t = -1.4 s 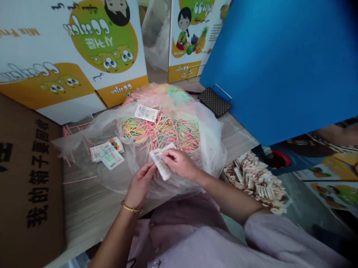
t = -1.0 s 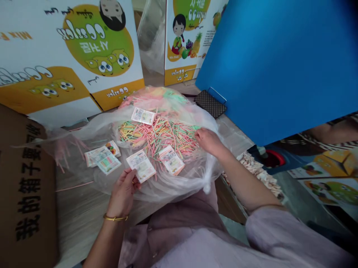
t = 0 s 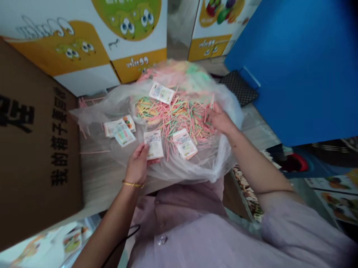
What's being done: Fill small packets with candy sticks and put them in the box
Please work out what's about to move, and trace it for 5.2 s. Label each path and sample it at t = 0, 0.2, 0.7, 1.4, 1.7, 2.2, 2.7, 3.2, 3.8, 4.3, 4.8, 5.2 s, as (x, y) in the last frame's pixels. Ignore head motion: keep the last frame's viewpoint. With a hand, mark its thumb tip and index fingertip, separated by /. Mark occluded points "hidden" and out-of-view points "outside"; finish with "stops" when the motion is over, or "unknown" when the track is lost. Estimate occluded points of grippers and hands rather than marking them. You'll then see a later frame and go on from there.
small white printed packet: (153, 144) (151, 141) (149, 139) (150, 139) (142, 143) (73, 179) (112, 158) (140, 152) (150, 145) (147, 145) (138, 157) (135, 153)
bunch of pink candy sticks: hidden hidden hidden hidden hidden hidden hidden hidden hidden (196, 101) (85, 89) (147, 123)
left hand: (151, 144)/(152, 141) (149, 143)/(149, 142) (149, 141)/(148, 142) (148, 142)/(147, 142) (142, 146)/(141, 146) (73, 184)/(76, 184) (113, 162)/(113, 162) (138, 154)/(138, 156) (148, 148)/(149, 148) (144, 147)/(147, 146) (135, 161)/(140, 158) (133, 157)/(136, 154)
right hand: (204, 107)/(206, 109) (202, 104)/(207, 108) (204, 108)/(203, 108) (205, 113)/(207, 119) (202, 120)/(204, 124) (101, 141)/(105, 147) unknown

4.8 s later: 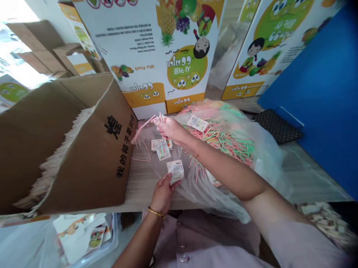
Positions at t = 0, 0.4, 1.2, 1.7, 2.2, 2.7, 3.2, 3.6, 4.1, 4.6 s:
small white printed packet: (176, 170) (174, 166) (184, 159) (190, 160) (188, 161) (188, 164) (191, 168) stops
bunch of pink candy sticks: (161, 119) (189, 145) (191, 158) (200, 147) (195, 152) (193, 155) (194, 160) (190, 163) (190, 166) (191, 166)
left hand: (174, 173)/(176, 172) (173, 168)/(174, 167) (184, 165)/(183, 165) (185, 165)/(186, 164) (185, 165)/(186, 164) (185, 166)/(188, 166) (185, 165)/(190, 164) (185, 168)/(188, 167) (185, 170)/(187, 170) (185, 171)/(189, 171)
right hand: (155, 124)/(156, 128) (181, 148)/(183, 150) (189, 163)/(188, 158) (205, 132)/(204, 150) (191, 144)/(183, 158) (189, 149)/(182, 158) (192, 143)/(182, 147) (191, 145)/(182, 152) (188, 147)/(183, 152) (188, 149)/(176, 151)

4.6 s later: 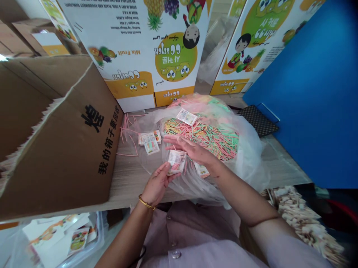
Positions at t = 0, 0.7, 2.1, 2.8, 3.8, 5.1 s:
small white printed packet: (177, 162) (171, 160) (166, 175) (147, 145) (151, 143) (151, 143)
small white printed packet: hidden hidden hidden (203, 168) (210, 149) (167, 158)
left hand: (172, 164)/(175, 164) (168, 161)/(171, 159) (169, 175)/(169, 172) (149, 147)/(145, 147) (166, 161)/(166, 158) (167, 158)/(166, 157)
right hand: (174, 142)/(162, 144) (172, 148)/(164, 145) (162, 169)/(167, 171) (194, 152)/(190, 153) (215, 149)/(212, 153) (212, 140)/(207, 140)

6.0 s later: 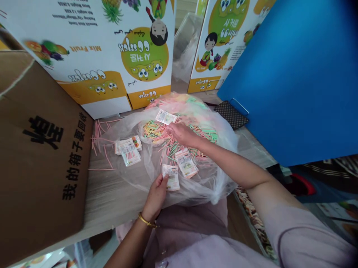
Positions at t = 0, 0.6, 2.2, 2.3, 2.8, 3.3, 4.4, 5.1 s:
small white printed packet: (171, 177) (169, 175) (169, 175) (169, 176) (170, 173) (157, 167) (160, 158) (154, 163)
bunch of pink candy sticks: hidden hidden hidden hidden hidden (209, 128) (180, 137) (160, 152)
left hand: (171, 173)/(174, 172) (169, 172)/(170, 169) (169, 172)/(170, 169) (169, 172)/(170, 169) (169, 172)/(171, 171) (156, 168)/(158, 168) (161, 162)/(160, 162) (152, 168)/(154, 167)
right hand: (170, 130)/(168, 131) (184, 144)/(181, 138) (185, 145)/(181, 143) (185, 141)/(183, 139) (173, 133)/(172, 131) (203, 127)/(202, 130) (179, 140)/(178, 140) (154, 154)/(158, 158)

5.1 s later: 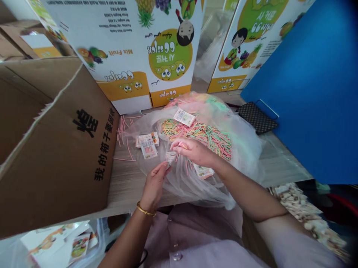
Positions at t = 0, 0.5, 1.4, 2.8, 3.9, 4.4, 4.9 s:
small white printed packet: (171, 158) (168, 164) (161, 168) (163, 175) (158, 173) (158, 172) (158, 168)
bunch of pink candy sticks: (178, 148) (170, 152) (168, 152) hidden hidden hidden hidden
left hand: (168, 163)/(170, 162) (165, 170)/(168, 166) (158, 173)/(166, 171) (158, 180)/(165, 180) (154, 178)/(161, 178) (154, 178)/(161, 179) (154, 175)/(159, 171)
right hand: (172, 149)/(175, 153) (170, 133)/(170, 154) (158, 148)/(156, 164) unknown

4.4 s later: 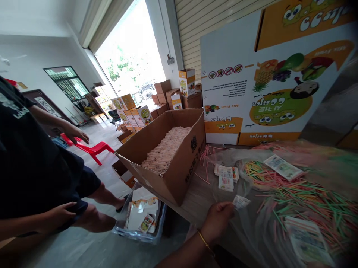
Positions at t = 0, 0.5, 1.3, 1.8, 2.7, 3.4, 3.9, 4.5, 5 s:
small white printed packet: (241, 202) (244, 197) (264, 198) (270, 198) (266, 200) (269, 203) (265, 199) stops
bunch of pink candy sticks: hidden hidden (297, 189) (283, 189) (269, 194) (283, 193) (265, 197) (265, 200) (262, 200)
left hand: (237, 203)/(241, 210) (240, 200)/(242, 201) (258, 201)/(260, 202) (265, 202)/(268, 201) (270, 205)/(272, 203) (274, 210)/(274, 207) (263, 199)/(267, 201) (270, 207)/(269, 199) (269, 209)/(268, 205)

